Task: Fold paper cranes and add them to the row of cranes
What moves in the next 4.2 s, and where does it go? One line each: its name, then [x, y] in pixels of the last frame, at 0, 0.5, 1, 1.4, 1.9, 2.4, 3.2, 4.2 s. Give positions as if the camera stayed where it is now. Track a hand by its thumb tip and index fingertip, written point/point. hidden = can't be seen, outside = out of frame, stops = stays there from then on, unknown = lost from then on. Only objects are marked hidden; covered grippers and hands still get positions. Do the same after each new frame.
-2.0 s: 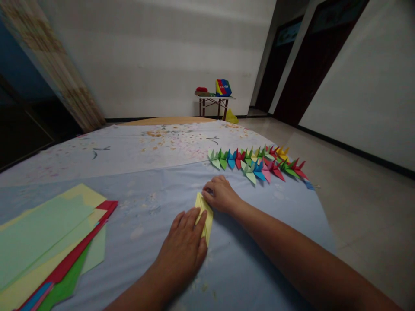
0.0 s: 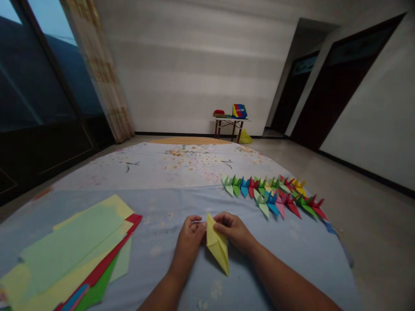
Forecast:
yellow folded paper: [217, 244] [217, 239] [219, 245] [219, 245] [216, 246] [216, 250] [217, 253] [216, 254]
left hand: [207, 222]/[204, 221] [212, 222]/[209, 221] [213, 224]/[213, 225] [216, 221]/[217, 227] [213, 221]/[214, 224] [212, 221]/[213, 222] [215, 223]/[215, 224] [213, 222]/[216, 226]

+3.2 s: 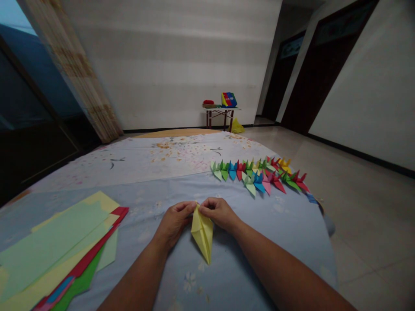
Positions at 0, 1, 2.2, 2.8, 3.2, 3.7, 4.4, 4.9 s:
yellow folded paper: [202, 232] [202, 234] [202, 235] [202, 235] [202, 224] [203, 228] [210, 229] [210, 224]
left hand: [198, 205]/[200, 206] [198, 204]/[201, 208] [200, 207]/[201, 208] [199, 205]/[199, 207] [199, 203]/[200, 201] [204, 208]/[204, 209] [208, 226]/[206, 220] [213, 242]/[215, 228]
right hand: [197, 209]/[201, 213] [200, 209]/[201, 212] [199, 210]/[202, 213] [198, 212]/[201, 214] [204, 202]/[204, 204] [202, 205]/[205, 200] [207, 207]/[206, 203] [211, 207]/[209, 207]

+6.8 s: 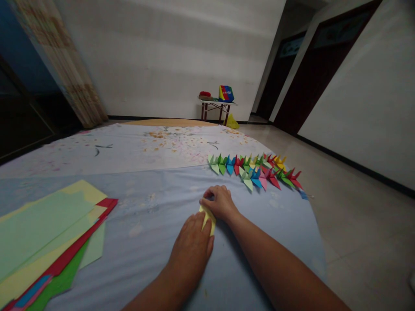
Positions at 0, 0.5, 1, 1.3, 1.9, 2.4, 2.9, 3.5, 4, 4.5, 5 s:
left hand: [208, 236]/[211, 221] [209, 237]/[211, 223] [209, 236]/[212, 224] [209, 236]/[212, 223] [209, 236]/[212, 221] [208, 237]/[208, 221] [207, 236]/[208, 221] [208, 236]/[209, 216] [201, 211]/[202, 209] [202, 212]/[202, 214] [198, 216]/[197, 206]
right hand: [202, 201]/[206, 199] [212, 197]/[211, 197] [206, 205]/[208, 203] [204, 204]/[208, 202] [212, 205]/[210, 209] [207, 206]/[203, 209] [205, 206]/[205, 210] [198, 206]/[201, 208] [199, 199]/[203, 196] [199, 201]/[200, 196] [200, 202]/[198, 194]

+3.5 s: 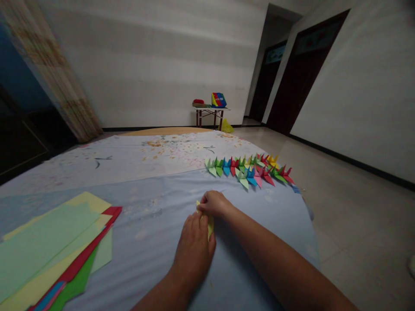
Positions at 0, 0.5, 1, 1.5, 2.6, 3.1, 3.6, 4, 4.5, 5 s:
left hand: [210, 233]/[210, 215] [202, 210]/[203, 209] [203, 211]/[203, 213] [199, 215]/[198, 207] [208, 227]/[209, 223] [211, 233]/[209, 223] [213, 237]/[210, 224] [206, 231]/[210, 221] stops
right hand: [199, 208]/[202, 209] [199, 199]/[202, 197] [200, 201]/[200, 197] [200, 204]/[198, 196] [199, 204]/[197, 191] [205, 213]/[204, 193] [209, 231]/[205, 199] [210, 223]/[208, 197] [209, 234]/[207, 199] [211, 245]/[205, 201]

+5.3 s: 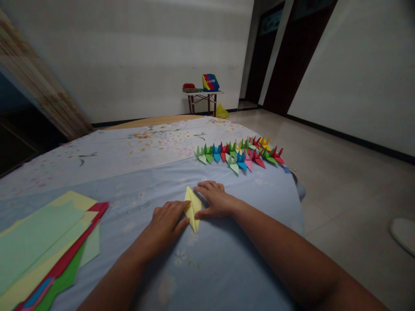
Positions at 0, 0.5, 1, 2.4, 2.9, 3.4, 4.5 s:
yellow folded paper: [193, 208] [193, 208] [191, 207] [192, 209] [193, 209] [190, 195] [192, 193]
left hand: [187, 219]/[191, 205] [190, 219]/[193, 206] [191, 220]/[191, 215] [183, 224]/[188, 214] [186, 218]/[190, 204] [187, 205]/[187, 204] [186, 204]/[185, 206]
right hand: [196, 221]/[193, 189] [196, 221]/[193, 189] [195, 219]/[191, 202] [195, 209]/[192, 199] [194, 202]/[189, 192] [194, 189]/[193, 185] [192, 190]/[194, 188]

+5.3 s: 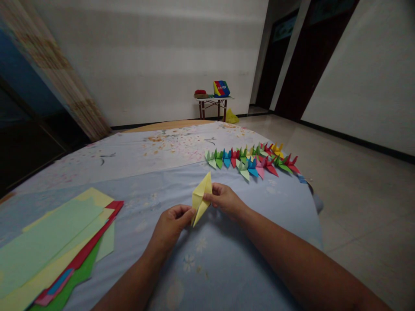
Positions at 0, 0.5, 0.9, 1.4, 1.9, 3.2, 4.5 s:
yellow folded paper: [202, 199] [201, 200] [198, 208] [198, 211] [198, 210] [199, 212] [200, 213]
left hand: [197, 209]/[197, 215] [198, 212]/[195, 217] [198, 223]/[194, 229] [200, 223]/[197, 211] [200, 225]/[197, 212] [195, 220]/[201, 208] [195, 221]/[205, 210]
right hand: [201, 196]/[203, 194] [201, 198]/[202, 193] [203, 208]/[199, 194] [197, 208]/[201, 202] [204, 222]/[206, 220] [201, 225]/[200, 210] [202, 188]/[201, 185]

